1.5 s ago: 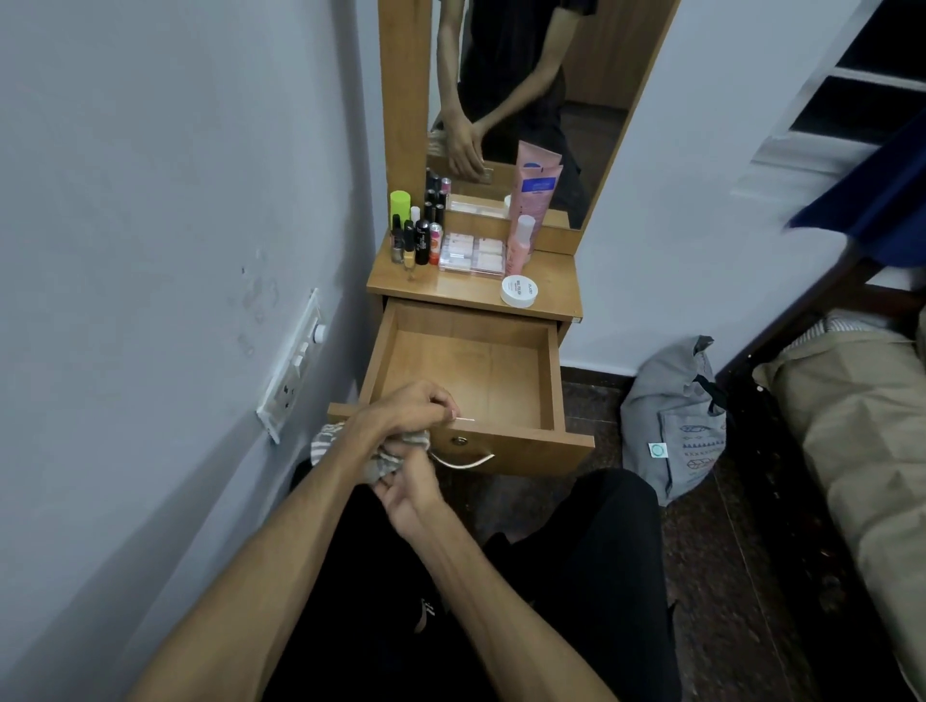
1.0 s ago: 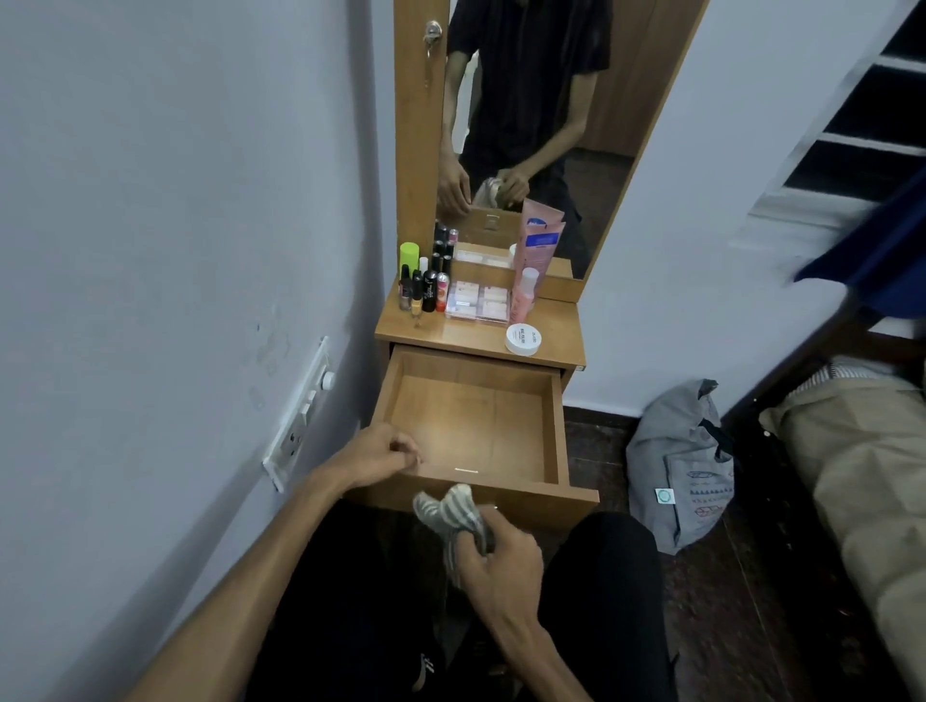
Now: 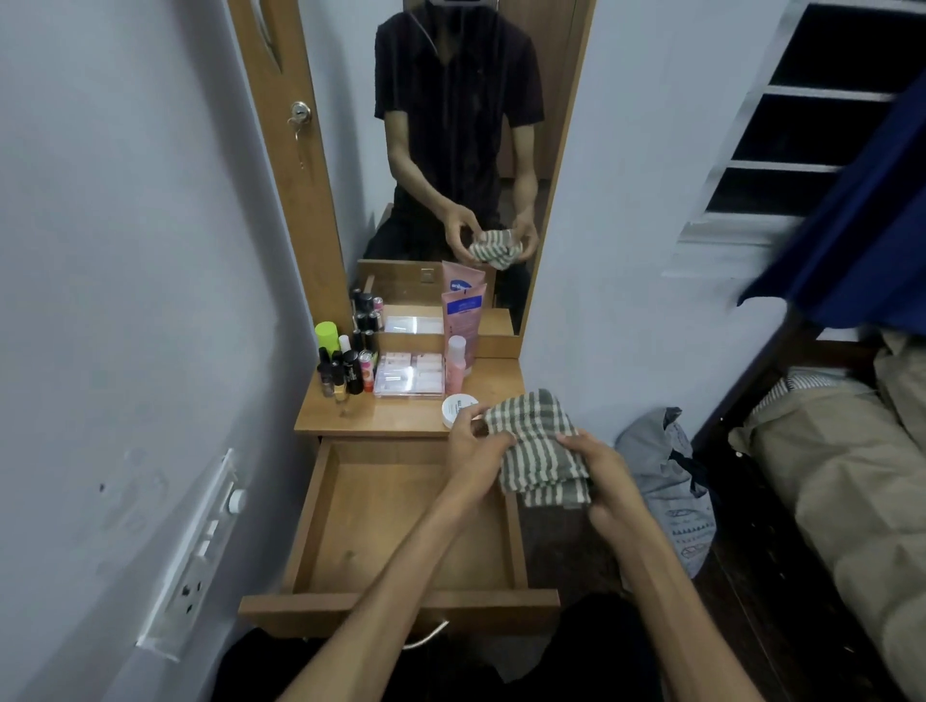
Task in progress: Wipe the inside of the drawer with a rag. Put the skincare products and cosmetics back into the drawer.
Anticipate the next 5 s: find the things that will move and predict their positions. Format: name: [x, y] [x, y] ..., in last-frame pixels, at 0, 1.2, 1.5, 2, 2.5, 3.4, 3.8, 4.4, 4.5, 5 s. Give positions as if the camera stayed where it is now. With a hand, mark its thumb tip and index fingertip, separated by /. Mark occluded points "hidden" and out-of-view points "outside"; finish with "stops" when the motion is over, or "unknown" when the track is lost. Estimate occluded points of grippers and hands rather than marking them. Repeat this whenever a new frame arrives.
green and white striped rag: [538, 449] [509, 361] [504, 365] [503, 362] [512, 376] stops
round white jar: [457, 408] [457, 408] [457, 408] [457, 408] [457, 408] [473, 419] [466, 497] [445, 528] [447, 534] [451, 532]
small pink bottle with pale cap: [456, 365] [456, 365] [456, 365] [456, 365] [456, 365] [458, 354] [452, 430] [481, 453] [482, 463] [489, 480]
left hand: [509, 435]/[494, 406] [523, 397]/[521, 372] [521, 398]/[513, 370] [521, 401]/[514, 372] [441, 397]/[442, 395] [467, 344]/[453, 350] [460, 416]/[449, 403] [486, 457]/[483, 453] [491, 466]/[481, 461] [495, 495]/[484, 490]
right hand: [552, 443]/[547, 434] [528, 372]/[537, 363] [522, 375]/[522, 370] [522, 375]/[520, 365] [487, 371]/[488, 367] [462, 425]/[482, 412] [452, 515]/[473, 484] [456, 523]/[458, 506] [453, 523]/[456, 509] [495, 522]/[493, 534]

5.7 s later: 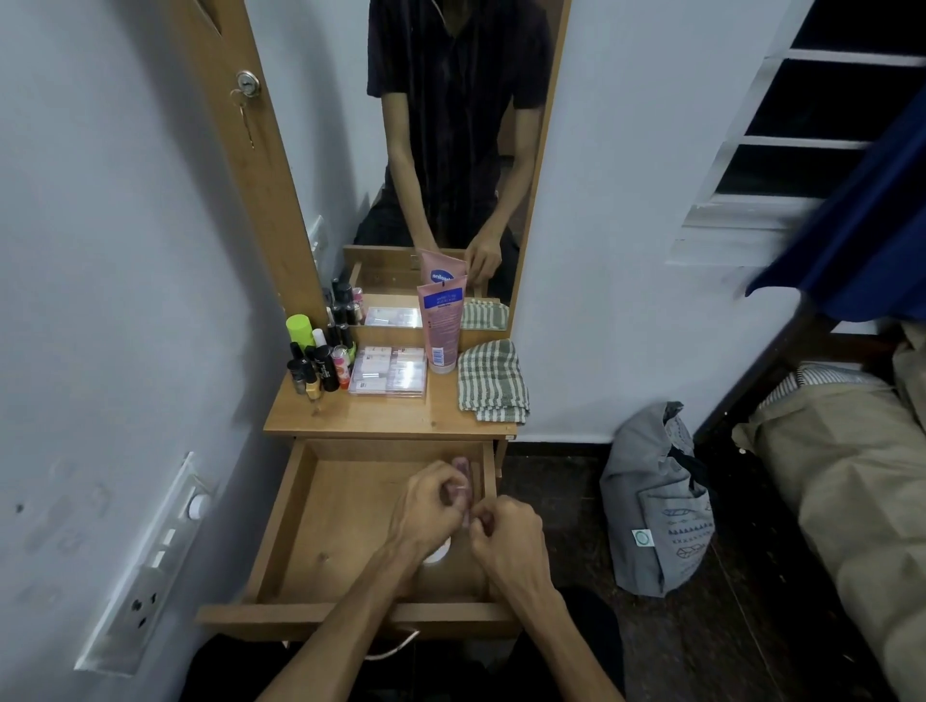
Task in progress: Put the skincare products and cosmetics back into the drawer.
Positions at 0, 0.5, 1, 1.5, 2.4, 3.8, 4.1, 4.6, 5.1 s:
large pink lotion tube: [441, 324] [443, 326] [452, 333] [442, 473] [463, 501] [419, 485] stops
clear box of press-on nails: [389, 371] [389, 371] [389, 371] [389, 371] [389, 371] [389, 371] [389, 371] [386, 372] [371, 446]
left hand: [462, 495]/[468, 489] [444, 295]/[421, 263] [438, 306]/[436, 302] [433, 422]/[438, 433] [455, 465]/[459, 481] [347, 421]/[345, 410] [359, 390]/[348, 386] [356, 396]/[358, 395] [339, 454]/[344, 447]
right hand: [474, 516]/[469, 524] [462, 478]/[461, 499] [471, 476]/[470, 471] [418, 512]/[467, 451] [447, 540]/[469, 496] [409, 454]/[404, 451] [416, 384]/[425, 386] [419, 379]/[427, 379] [420, 462]/[419, 453]

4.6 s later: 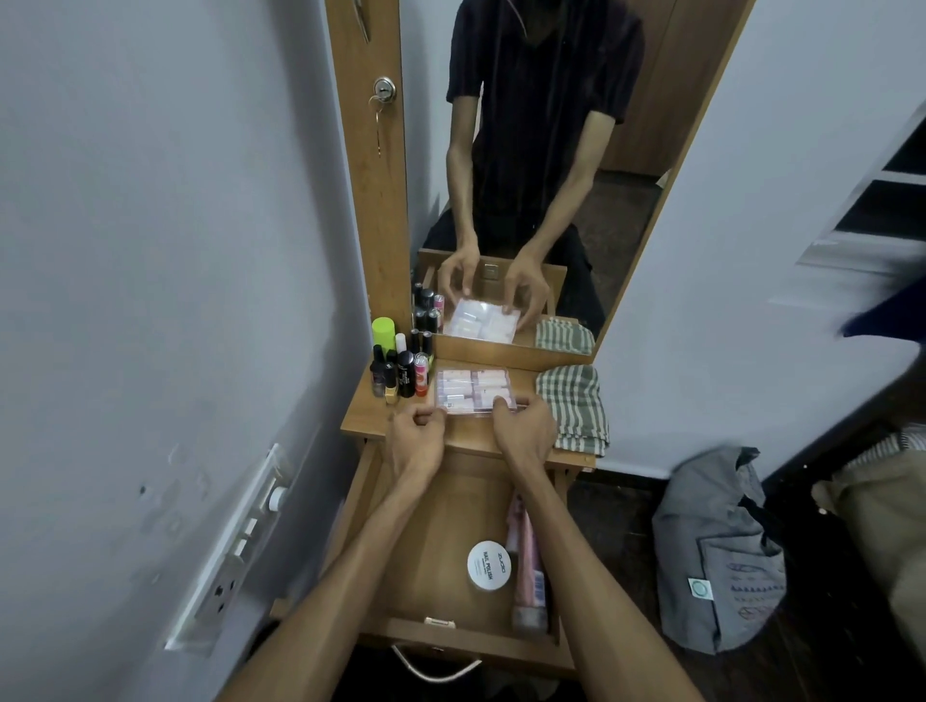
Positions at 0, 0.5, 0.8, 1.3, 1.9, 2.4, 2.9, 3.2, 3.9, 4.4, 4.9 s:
clear box of press-on nails: [475, 391] [462, 467] [451, 509] [456, 511] [478, 513] [453, 511] stops
dark grey nail polish: [378, 379] [378, 379] [378, 379] [378, 379] [378, 379] [378, 379] [363, 373] [366, 387] [376, 424] [376, 477] [376, 461]
gold nail polish with black cap: [391, 386] [391, 386] [391, 386] [391, 386] [391, 386] [391, 386] [391, 386] [389, 379] [402, 437] [406, 477] [398, 463]
left hand: [437, 410]/[437, 408] [418, 468]/[422, 461] [407, 510]/[413, 498] [415, 513]/[415, 499] [435, 526]/[440, 511] [399, 448]/[402, 439] [370, 375]/[366, 353] [382, 377]/[374, 359] [392, 425]/[387, 411] [392, 480]/[389, 466] [386, 466]/[389, 450]
right hand: [502, 399]/[508, 400] [500, 489]/[499, 479] [493, 525]/[494, 515] [490, 542]/[485, 524] [478, 547]/[470, 532] [455, 465]/[446, 465] [390, 372]/[394, 351] [384, 372]/[384, 359] [400, 417]/[400, 410] [408, 480]/[402, 475] [402, 461]/[399, 454]

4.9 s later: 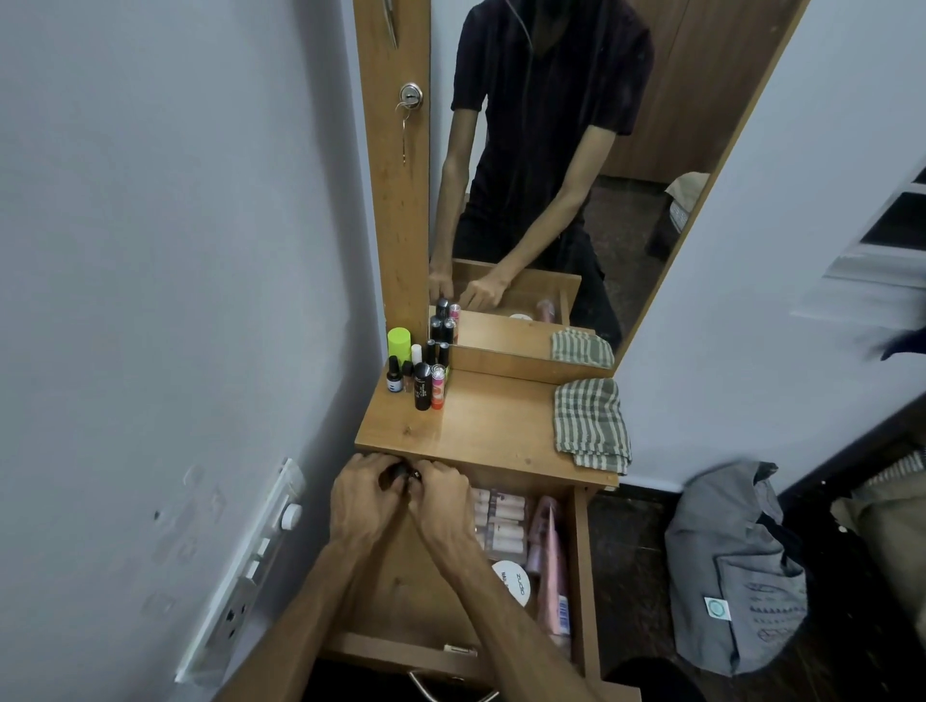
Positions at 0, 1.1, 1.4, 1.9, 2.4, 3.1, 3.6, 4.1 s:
black cosmetic bottle: [422, 388] [422, 388] [423, 378] [419, 404] [403, 485] [391, 489] [400, 477] [393, 486]
pink and red lip balm tube: [437, 388] [437, 388] [438, 377] [442, 398] [424, 486] [409, 495] stops
left hand: [401, 480]/[404, 463] [409, 408]/[407, 393] [425, 388]/[419, 360] [428, 414]/[418, 395] [407, 501]/[406, 478] [394, 504]/[394, 485] [392, 475]/[391, 473] [389, 372]/[385, 354]
right hand: [419, 475]/[415, 467] [440, 408]/[438, 400] [437, 381]/[445, 355] [436, 402]/[439, 389] [419, 496]/[418, 483] [408, 497]/[403, 495] [411, 474]/[408, 467] [409, 375]/[413, 362]

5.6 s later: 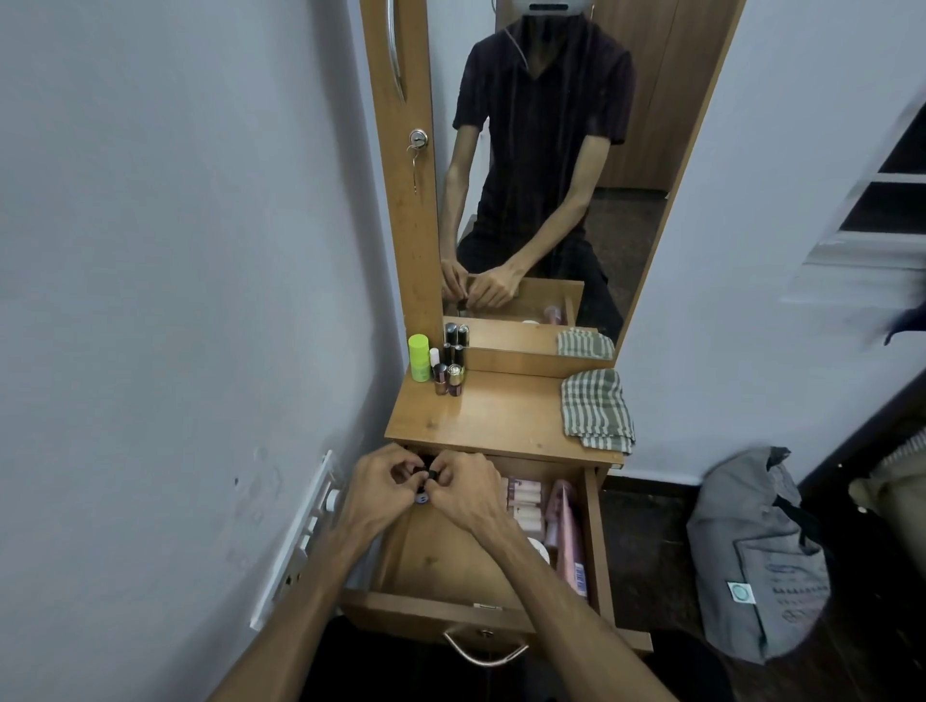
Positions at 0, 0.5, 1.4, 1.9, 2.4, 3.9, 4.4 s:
brown nail polish with black cap: [441, 379] [441, 379] [441, 379] [441, 379] [440, 372] [427, 418] [415, 467]
nail polish with shiny metallic cap: [456, 381] [456, 381] [456, 381] [456, 381] [454, 372] [442, 419] [432, 465]
left hand: [422, 480]/[421, 471] [418, 491]/[414, 484] [417, 494]/[418, 488] [421, 448]/[420, 448] [444, 378]/[436, 357] [434, 425]/[427, 412] [421, 477]/[420, 458]
right hand: [429, 481]/[431, 472] [422, 493]/[425, 484] [431, 493]/[426, 476] [441, 449]/[440, 444] [453, 373]/[462, 367] [435, 424]/[443, 413] [428, 473]/[429, 453]

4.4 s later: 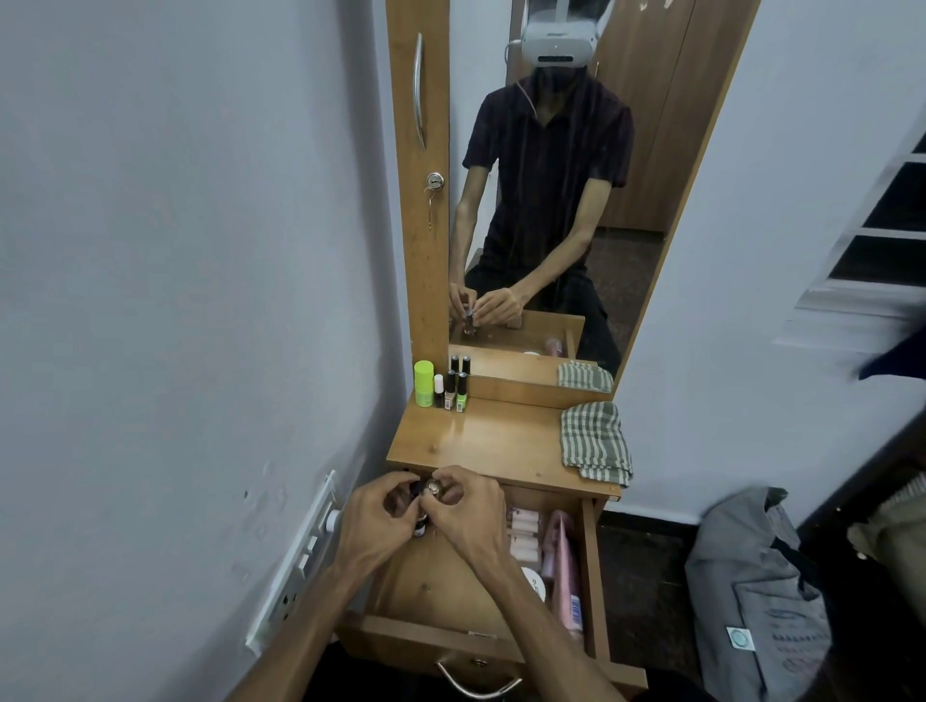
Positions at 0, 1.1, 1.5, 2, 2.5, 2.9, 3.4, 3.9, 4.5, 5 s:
brown nail polish with black cap: [417, 491] [407, 533] [408, 528] [408, 527] [411, 525] [411, 525] [411, 525] [411, 525] [411, 525] hidden
nail polish with shiny metallic cap: [433, 489] [424, 535] [427, 530] [427, 526] [426, 528] [426, 528] [426, 528] [426, 528] [426, 528] hidden
lime green cylindrical container: [424, 384] [424, 384] [424, 384] [424, 384] [424, 384] [424, 384] [423, 382] [421, 387] [415, 470] [408, 564]
green nail polish with black cap: [462, 394] [462, 394] [462, 394] [462, 394] [462, 394] [462, 394] [462, 383] [466, 389] [461, 467] [431, 548]
left hand: [421, 501]/[421, 482] [413, 544]/[410, 530] [414, 545]/[410, 532] [413, 543]/[408, 529] [406, 520]/[407, 518] [407, 434]/[409, 438] [429, 383]/[421, 357] [428, 384]/[422, 365] [424, 464]/[420, 448] [416, 567]/[417, 546]
right hand: [429, 497]/[431, 477] [420, 539]/[420, 526] [423, 533]/[421, 516] [425, 533]/[422, 515] [439, 527]/[433, 517] [447, 441]/[445, 437] [455, 383]/[468, 367] [460, 388]/[467, 385] [461, 461]/[463, 455] [427, 538]/[436, 538]

